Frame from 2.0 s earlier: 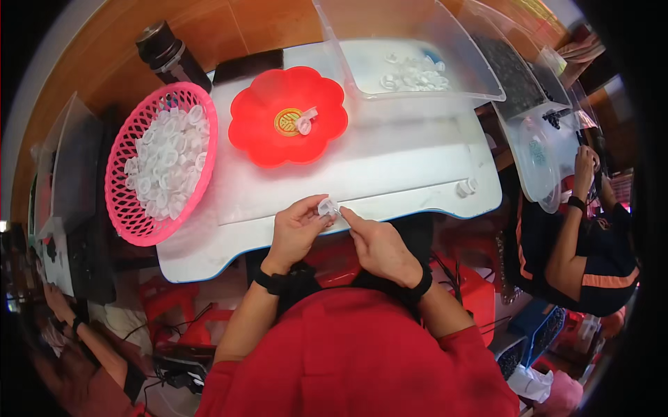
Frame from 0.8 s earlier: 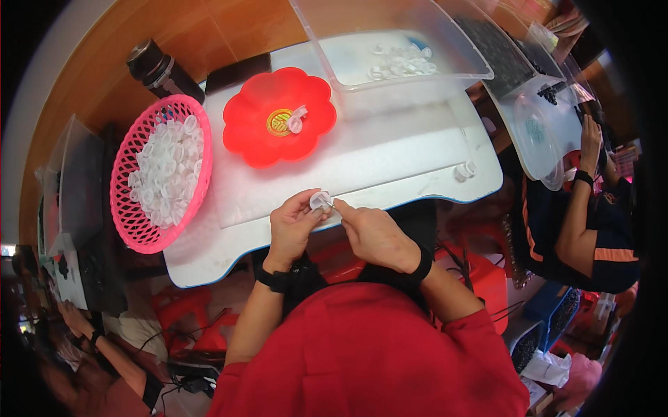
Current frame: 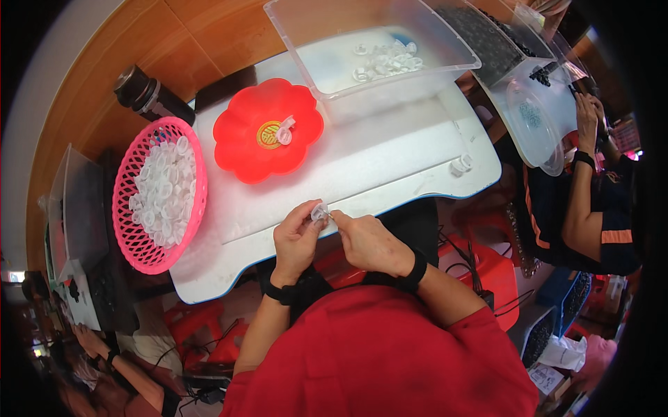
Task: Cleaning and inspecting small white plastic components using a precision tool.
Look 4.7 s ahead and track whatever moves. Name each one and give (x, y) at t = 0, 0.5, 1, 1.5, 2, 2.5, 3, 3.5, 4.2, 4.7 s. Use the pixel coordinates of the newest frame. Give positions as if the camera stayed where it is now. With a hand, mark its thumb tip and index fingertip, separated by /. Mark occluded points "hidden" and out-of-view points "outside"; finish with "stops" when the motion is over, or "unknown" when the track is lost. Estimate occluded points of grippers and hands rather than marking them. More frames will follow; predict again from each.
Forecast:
thin metal precision tool: (329, 215) (329, 215) (331, 216) (331, 221) (328, 218) (332, 215) (331, 217) (331, 217) (332, 214) (346, 204)
small white plastic component: (319, 213) (317, 212) (319, 210) (321, 210) (321, 212) (324, 212) (324, 213) (325, 214) (322, 212) (270, 208)
left hand: (321, 220)/(318, 202) (318, 219)/(316, 199) (320, 219)/(318, 200) (323, 220)/(319, 200) (322, 222)/(318, 202) (324, 221)/(322, 201) (324, 222)/(322, 201) (325, 224)/(324, 204) (323, 220)/(320, 201) (273, 213)/(262, 195)
right hand: (347, 232)/(342, 222) (345, 231)/(335, 216) (345, 233)/(334, 216) (343, 240)/(332, 220) (349, 244)/(335, 218) (360, 233)/(340, 211) (361, 235)/(339, 211) (357, 236)/(340, 209) (358, 230)/(348, 213) (365, 222)/(356, 204)

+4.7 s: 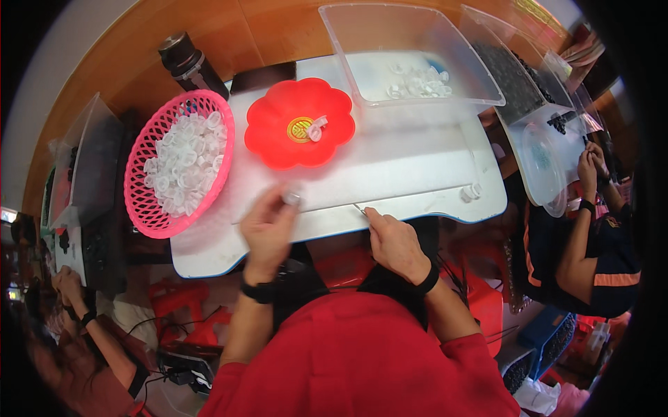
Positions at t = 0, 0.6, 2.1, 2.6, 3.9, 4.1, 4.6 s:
thin metal precision tool: (360, 210) (360, 209) (350, 229) (344, 223) (348, 218) stops
small white plastic component: (314, 133) (314, 133) (330, 214) stops
left hand: (293, 202)/(286, 183) (312, 144)/(311, 127) (328, 221)/(328, 202) (330, 220)/(332, 201) (336, 221)/(336, 203) (337, 222)/(339, 205) (333, 219)/(333, 201)
right hand: (375, 230)/(370, 211) (373, 230)/(369, 210) (360, 243)/(351, 218) (355, 239)/(344, 212) (363, 237)/(355, 214) (363, 238)/(354, 214) (367, 238)/(359, 217)

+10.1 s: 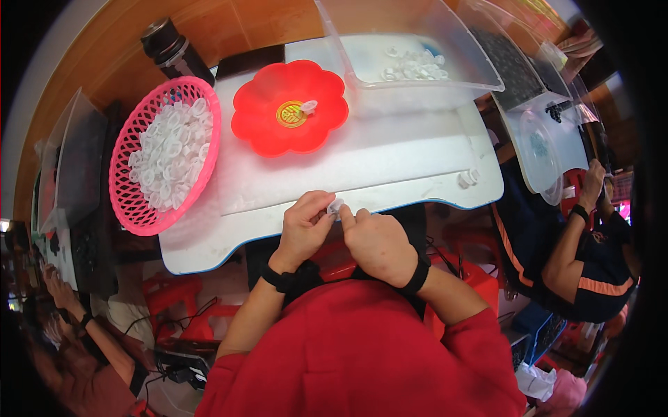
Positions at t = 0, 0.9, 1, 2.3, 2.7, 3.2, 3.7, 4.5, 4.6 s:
thin metal precision tool: (338, 212) (354, 195) (353, 198) (339, 205) (343, 206) (346, 208) (351, 208) (361, 201) (361, 200)
small white plastic component: (335, 207) (331, 200) (332, 200) (331, 199) (334, 202) (336, 201) (307, 189) hidden hidden
left hand: (332, 215)/(333, 196) (330, 209)/(330, 191) (329, 208)/(329, 190) (329, 207)/(329, 187) (330, 211)/(331, 193) (334, 209)/(334, 191) (301, 195)/(299, 180) (316, 114)/(318, 105) (315, 115)/(317, 107)
right hand: (359, 234)/(347, 207) (364, 213)/(365, 196) (364, 214)/(363, 195) (355, 217)/(356, 204) (359, 218)/(359, 206) (361, 222)/(361, 214) (364, 225)/(365, 218) (372, 218)/(367, 199) (372, 218)/(367, 199)

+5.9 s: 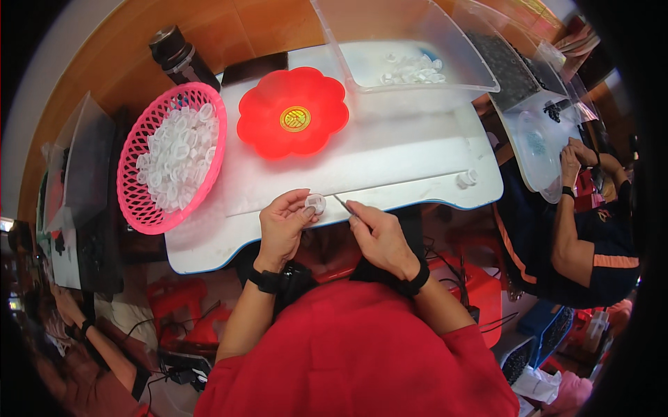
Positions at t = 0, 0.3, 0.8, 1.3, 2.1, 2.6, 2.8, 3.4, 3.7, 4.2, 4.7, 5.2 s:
thin metal precision tool: (343, 205) (332, 220) (330, 214) (330, 212) (330, 208) (326, 208) (328, 210) (327, 209) (326, 209) (327, 210) (329, 212) (335, 217)
left hand: (312, 209)/(309, 191) (311, 211)/(311, 193) (314, 211)/(316, 192) (314, 210)/(316, 193) (320, 212)/(320, 195) stops
right hand: (353, 221)/(349, 205) (344, 232)/(336, 208) (341, 230)/(331, 202) (340, 225)/(329, 205) (347, 225)/(337, 206) (344, 228)/(334, 207) (344, 227)/(335, 207) (346, 231)/(338, 205) (345, 231)/(338, 207) stops

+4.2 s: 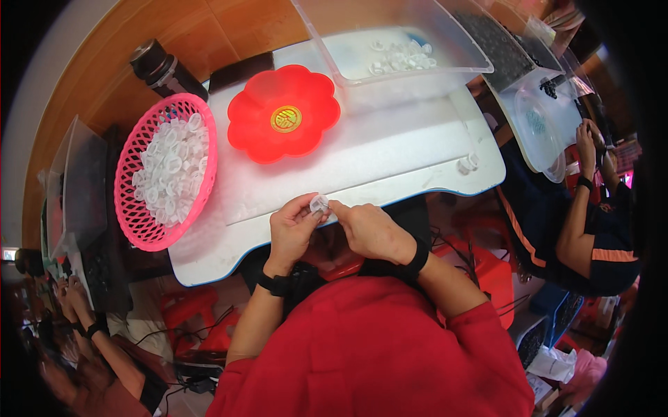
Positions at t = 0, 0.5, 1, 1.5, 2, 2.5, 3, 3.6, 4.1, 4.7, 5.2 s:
thin metal precision tool: (328, 208) (330, 211) (336, 215) (330, 211) (330, 213) (333, 210) (332, 212) (338, 209) (332, 209) (332, 209) (363, 209)
small white plastic component: (319, 205) (321, 207) (323, 202) (324, 203) (325, 206) (327, 205) (327, 209) (324, 206) (323, 206) (325, 206) (226, 191)
left hand: (321, 212)/(320, 196) (323, 214)/(321, 197) (325, 213)/(320, 194) (325, 213)/(322, 197) (325, 215)/(323, 198) (325, 215)/(325, 197) (327, 216)/(326, 200) (324, 215)/(323, 196) (321, 215)/(322, 196) (324, 214)/(322, 197) (233, 197)/(220, 180)
right hand: (345, 225)/(336, 210) (345, 223)/(334, 209) (345, 228)/(334, 206) (341, 232)/(334, 208) (356, 233)/(339, 207) (358, 228)/(339, 205) (354, 230)/(340, 206) (361, 230)/(350, 205) (349, 227)/(342, 208) (347, 223)/(343, 218) (368, 219)/(365, 217)

